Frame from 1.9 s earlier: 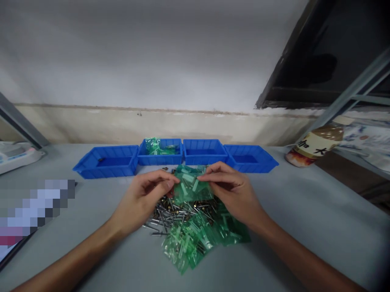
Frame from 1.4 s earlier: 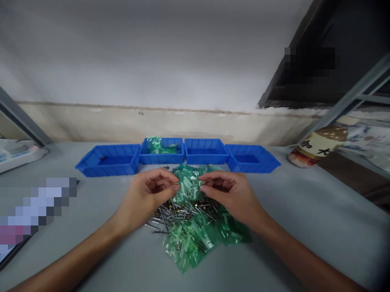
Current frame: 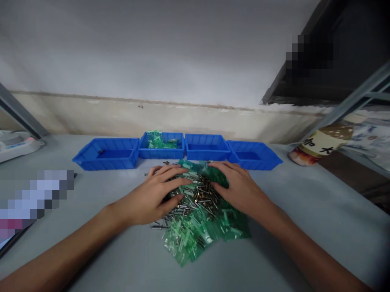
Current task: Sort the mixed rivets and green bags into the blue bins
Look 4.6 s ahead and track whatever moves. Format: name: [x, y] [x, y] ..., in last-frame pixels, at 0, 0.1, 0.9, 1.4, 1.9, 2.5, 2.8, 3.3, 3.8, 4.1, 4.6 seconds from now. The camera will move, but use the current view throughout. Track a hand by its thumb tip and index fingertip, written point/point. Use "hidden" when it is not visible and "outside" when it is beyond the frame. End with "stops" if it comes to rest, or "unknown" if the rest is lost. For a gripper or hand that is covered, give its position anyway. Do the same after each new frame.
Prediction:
small green plastic bag of parts: [213, 175] [213, 175] [207, 171] [193, 175] [194, 180] [194, 179] [188, 174] hidden hidden hidden hidden
light green plastic bag of parts: [180, 241] [180, 241] [180, 241] [180, 241] [180, 241] [180, 241] [180, 241] [182, 245] [185, 226] [180, 191] [188, 174]
left hand: [179, 194]/[192, 186] [180, 194]/[193, 188] [187, 195]/[194, 179] [184, 182]/[182, 183] [178, 189]/[185, 187] [179, 179]/[185, 184] [173, 174]/[175, 177] [183, 276]/[195, 235] [192, 236]/[200, 222] [183, 183]/[180, 176] [181, 177]/[174, 183]
right hand: [214, 180]/[208, 165] [215, 180]/[208, 166] [218, 165]/[221, 161] [206, 175]/[211, 173] [203, 185]/[203, 171] [212, 180]/[206, 185] [210, 178]/[202, 169] [197, 156]/[190, 151] [203, 176]/[198, 177] [189, 195]/[189, 194] [198, 177]/[195, 176]

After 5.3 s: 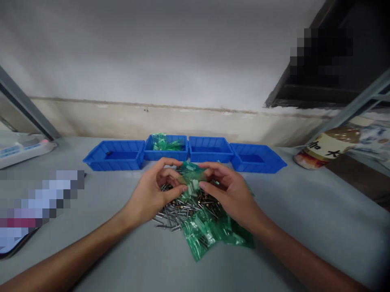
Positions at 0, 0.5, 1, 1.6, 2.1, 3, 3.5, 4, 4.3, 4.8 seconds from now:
light green plastic bag of parts: [191, 186] [190, 177] [193, 174] [190, 179] [160, 141] hidden hidden hidden hidden hidden
left hand: [188, 186]/[184, 170] [182, 180]/[184, 180] [187, 182]/[186, 179] [185, 180]/[185, 171] [165, 142]/[165, 139] [184, 181]/[197, 180] [180, 179]/[195, 173] [182, 160]/[180, 156] [184, 162]/[184, 153] [182, 164]/[185, 166]
right hand: [200, 182]/[198, 167] [203, 178]/[195, 177] [204, 178]/[203, 168] [203, 182]/[195, 176] [211, 178]/[202, 177] [200, 188]/[200, 187] [204, 181]/[193, 173] [210, 175]/[200, 162] [212, 170]/[202, 161] [216, 165]/[206, 169]

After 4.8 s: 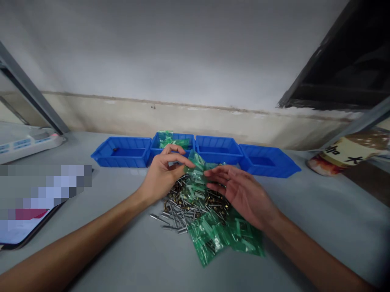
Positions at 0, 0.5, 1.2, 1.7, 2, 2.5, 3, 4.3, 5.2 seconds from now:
small green plastic bag of parts: [198, 168] [210, 163] [169, 142] hidden hidden hidden hidden hidden hidden
small green plastic bag of parts: hidden hidden hidden [205, 168] [206, 174] [202, 175] [203, 167] [181, 107] hidden
small green plastic bag of parts: [195, 193] [195, 193] [195, 193] [195, 193] [195, 193] [195, 193] [195, 193] [191, 191] [203, 180]
left hand: [190, 164]/[194, 166] [193, 174]/[194, 163] [202, 208]/[204, 177] [199, 206]/[202, 182] [199, 203]/[202, 185] [197, 183]/[201, 174] [197, 170]/[194, 172] [196, 203]/[198, 188] [204, 176]/[198, 185]
right hand: [227, 168]/[216, 171] [235, 160]/[230, 162] [183, 134]/[180, 133] [211, 173]/[207, 172] [216, 190]/[212, 193] [216, 189]/[205, 177] [220, 182]/[212, 168] [188, 121]/[184, 107] [213, 183]/[208, 182]

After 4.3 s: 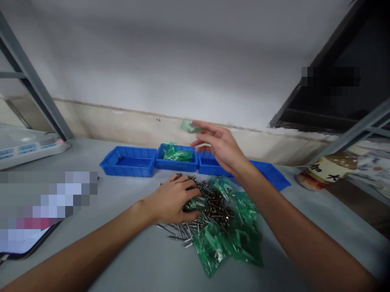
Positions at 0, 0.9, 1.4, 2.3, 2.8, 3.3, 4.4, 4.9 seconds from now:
small green plastic bag of parts: [195, 203] [207, 192] [215, 185] [207, 190] [196, 133] hidden hidden hidden
small green plastic bag of parts: [211, 249] [211, 249] [211, 249] [211, 249] [214, 257] [214, 246] [206, 193] [208, 185]
left hand: [201, 215]/[202, 200] [209, 189]/[203, 197] [211, 192]/[206, 193] [195, 180]/[195, 173] outside/[228, 257] [218, 271]/[229, 247] [205, 183]/[196, 181] [203, 182]/[199, 181]
right hand: [197, 140]/[192, 126] [217, 196]/[212, 195] [224, 185]/[225, 196] [219, 202]/[213, 195] [206, 142]/[202, 137] [217, 177]/[213, 178] [210, 195]/[212, 200] [217, 183]/[218, 187]

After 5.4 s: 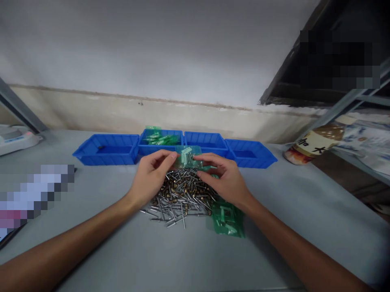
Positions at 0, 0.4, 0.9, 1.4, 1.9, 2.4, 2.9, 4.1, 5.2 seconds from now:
small green plastic bag of parts: [187, 157] [188, 158] [189, 110] [160, 137] hidden hidden hidden hidden hidden
small green plastic bag of parts: [228, 220] [228, 220] [228, 220] [228, 220] [230, 229] [203, 173] [196, 169] [198, 162] [170, 136]
left hand: [177, 154]/[180, 159] [180, 161]/[179, 157] [206, 237]/[212, 215] [209, 231]/[224, 219] [214, 227]/[225, 226] [193, 174]/[190, 180] [186, 166]/[180, 172] [179, 162]/[184, 164] [175, 147]/[174, 138]
right hand: [198, 171]/[193, 159] [197, 167]/[193, 157] [202, 117]/[198, 109] [190, 138]/[188, 137] [219, 153]/[213, 153] [237, 149]/[235, 141] [232, 156]/[229, 140] [209, 176]/[198, 163] [207, 171]/[199, 168]

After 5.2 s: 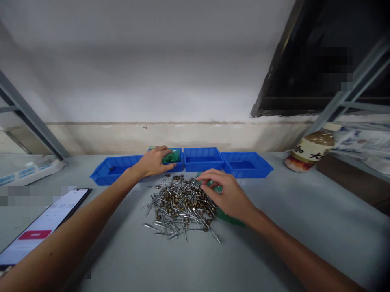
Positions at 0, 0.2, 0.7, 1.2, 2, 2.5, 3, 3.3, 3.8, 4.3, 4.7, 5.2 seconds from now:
small green plastic bag of parts: [209, 182] [209, 182] [209, 182] [208, 183] [209, 176] [201, 178] [194, 184] [190, 182] [184, 176] [165, 155] stops
left hand: [176, 164]/[175, 156] [175, 168]/[175, 156] [174, 170]/[174, 154] [171, 168]/[170, 155] [164, 166]/[162, 162] [180, 174]/[182, 174] [189, 188]/[185, 193] [183, 180]/[180, 184] [179, 176]/[180, 175] [162, 158]/[162, 156] [161, 159]/[164, 157] [167, 165]/[169, 154]
right hand: [204, 184]/[196, 182] [203, 186]/[195, 184] [212, 177]/[205, 177] [208, 190]/[200, 178] [220, 168]/[216, 166] [208, 176]/[208, 172] [206, 181]/[202, 178] [202, 182]/[198, 170] [202, 183]/[196, 177] [212, 176]/[204, 176] [229, 162]/[223, 160] [212, 181]/[204, 175]

